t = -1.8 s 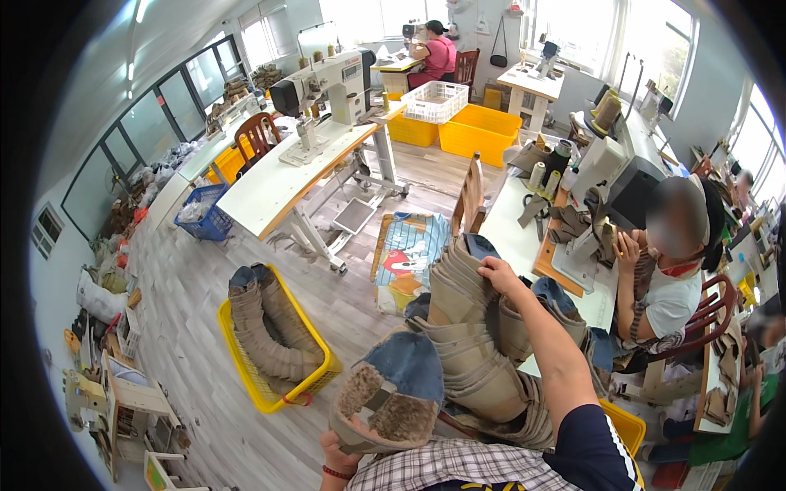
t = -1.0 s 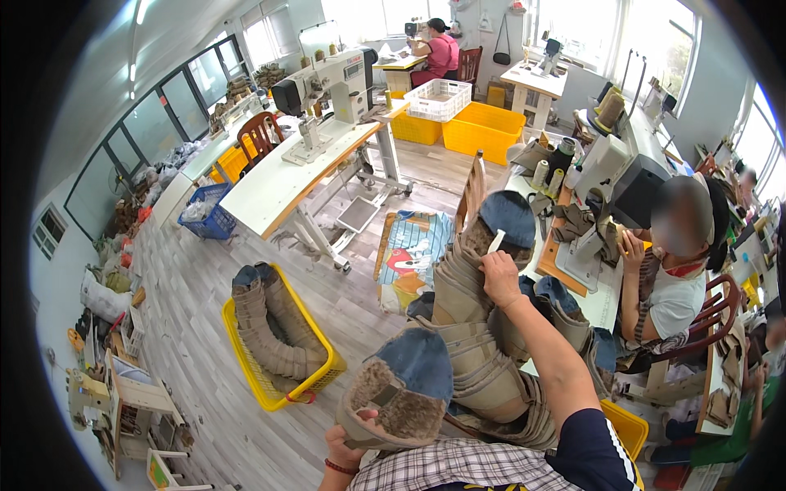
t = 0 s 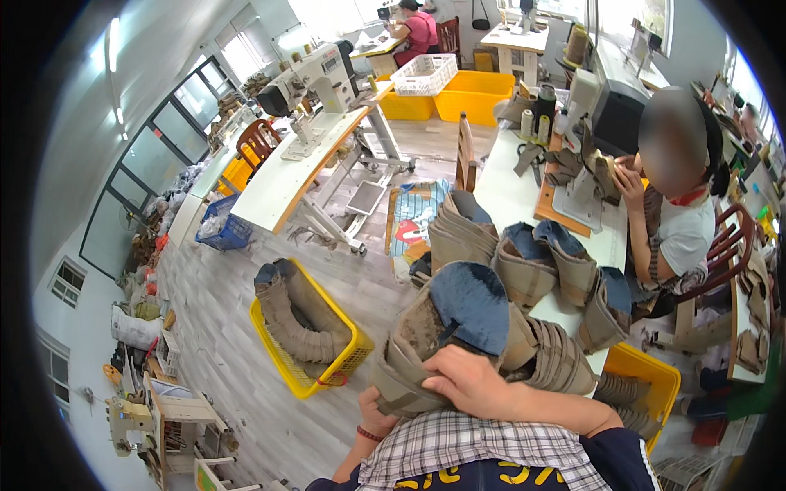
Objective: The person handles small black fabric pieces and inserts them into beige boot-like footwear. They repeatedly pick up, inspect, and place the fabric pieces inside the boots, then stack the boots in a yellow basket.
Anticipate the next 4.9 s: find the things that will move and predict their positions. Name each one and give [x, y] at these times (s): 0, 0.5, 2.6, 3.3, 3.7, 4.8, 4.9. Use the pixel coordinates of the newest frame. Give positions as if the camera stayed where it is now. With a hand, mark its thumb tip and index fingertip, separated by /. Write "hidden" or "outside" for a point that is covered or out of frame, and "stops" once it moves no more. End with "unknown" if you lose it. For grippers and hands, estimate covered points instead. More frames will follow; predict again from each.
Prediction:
beige boot upper with blue toe and brown fur lining: [452, 325] [454, 339] [459, 350] [451, 351] stops
left hand: [388, 393]/[394, 373] [373, 395]/[388, 374] [389, 404]/[400, 385] [405, 413]/[405, 392] [399, 408]/[402, 392] [381, 399]/[398, 380] [381, 399]/[398, 380]
right hand: [433, 378]/[432, 368] [486, 383]/[494, 373] [485, 366]/[492, 355] [450, 345]/[448, 314] [459, 340]/[458, 333] [447, 319]/[452, 314] [457, 317]/[461, 312]

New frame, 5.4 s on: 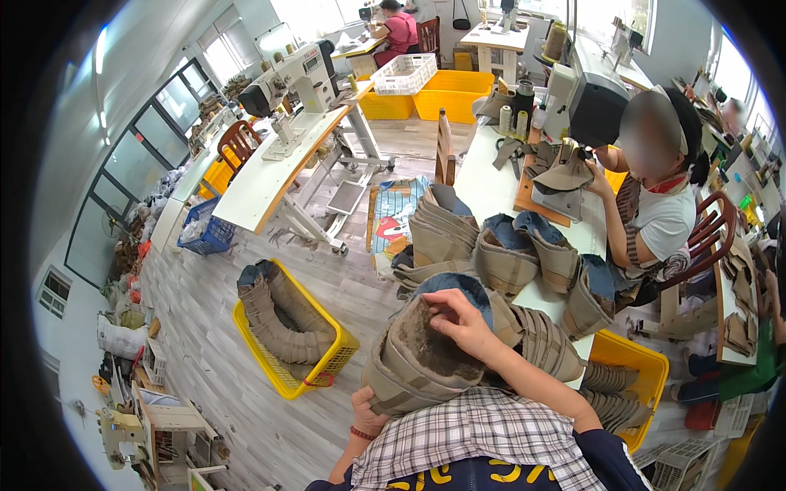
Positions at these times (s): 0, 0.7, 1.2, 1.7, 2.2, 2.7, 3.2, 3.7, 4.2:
beige boot upper with blue toe and tan fleece lining: [384, 383] [382, 385] [383, 387] [388, 351] [407, 349] stops
beige boot upper with blue toe and brown fur lining: [438, 334] [438, 329] [446, 328] [506, 296] [610, 312] [596, 290] [581, 281] [583, 278] [575, 277]
left hand: [365, 389]/[384, 372] [367, 384]/[385, 369] [374, 389]/[387, 373] [353, 386]/[365, 364] [353, 385]/[366, 363] stops
right hand: [437, 319]/[430, 299] [433, 366]/[433, 342] [425, 393]/[432, 381] [479, 374]/[486, 361] [580, 342]/[586, 339] [567, 322]/[576, 324] [554, 307]/[563, 308] [552, 306]/[559, 303] [548, 301]/[557, 291]

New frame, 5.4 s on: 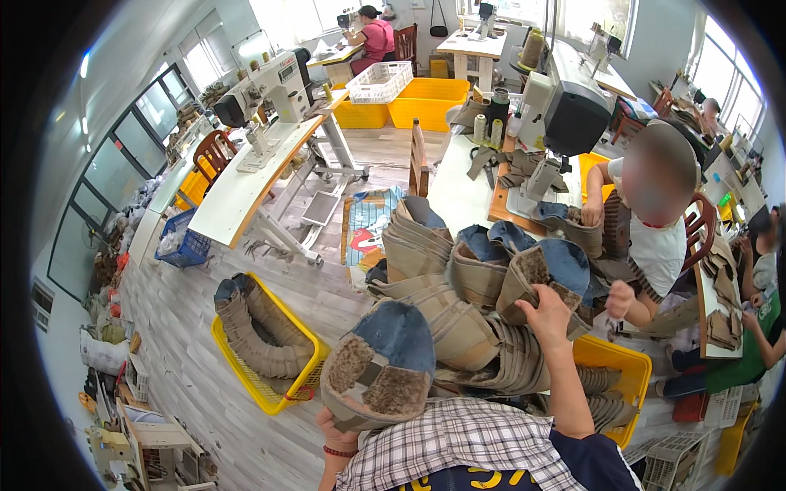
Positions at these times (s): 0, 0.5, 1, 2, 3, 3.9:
beige boot upper with blue toe and brown fur lining: [544, 282] [547, 266] [576, 250] [536, 230] [503, 260] [514, 268]
beige boot upper with blue toe and dark fur lining: [589, 312] [589, 312] [589, 312] [589, 312] [589, 312] [560, 328]
right hand: [521, 301]/[537, 288] [540, 281]/[550, 274] [570, 257]/[577, 252] [514, 249]/[522, 238] [503, 299]/[506, 288] [577, 362]/[575, 344]

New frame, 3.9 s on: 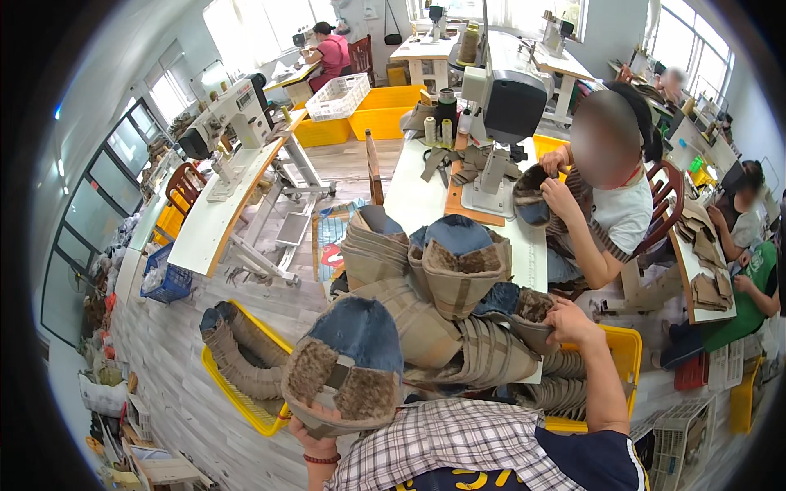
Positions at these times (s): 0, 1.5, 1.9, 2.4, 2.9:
beige boot upper with blue toe and tan fleece lining: [345, 366] [330, 415] [326, 419] [335, 422] [338, 424]
beige boot upper with blue toe and dark fur lining: [521, 314] [367, 350] [381, 344] [360, 350] [344, 351]
left hand: [293, 414]/[303, 415] [320, 411]/[336, 383] [309, 413]/[331, 392] [293, 408]/[309, 389] [289, 414]/[303, 393]
right hand: [550, 347]/[545, 329] [349, 381]/[366, 373] [340, 395]/[354, 377] [499, 362]/[499, 349] [481, 330]/[480, 321]

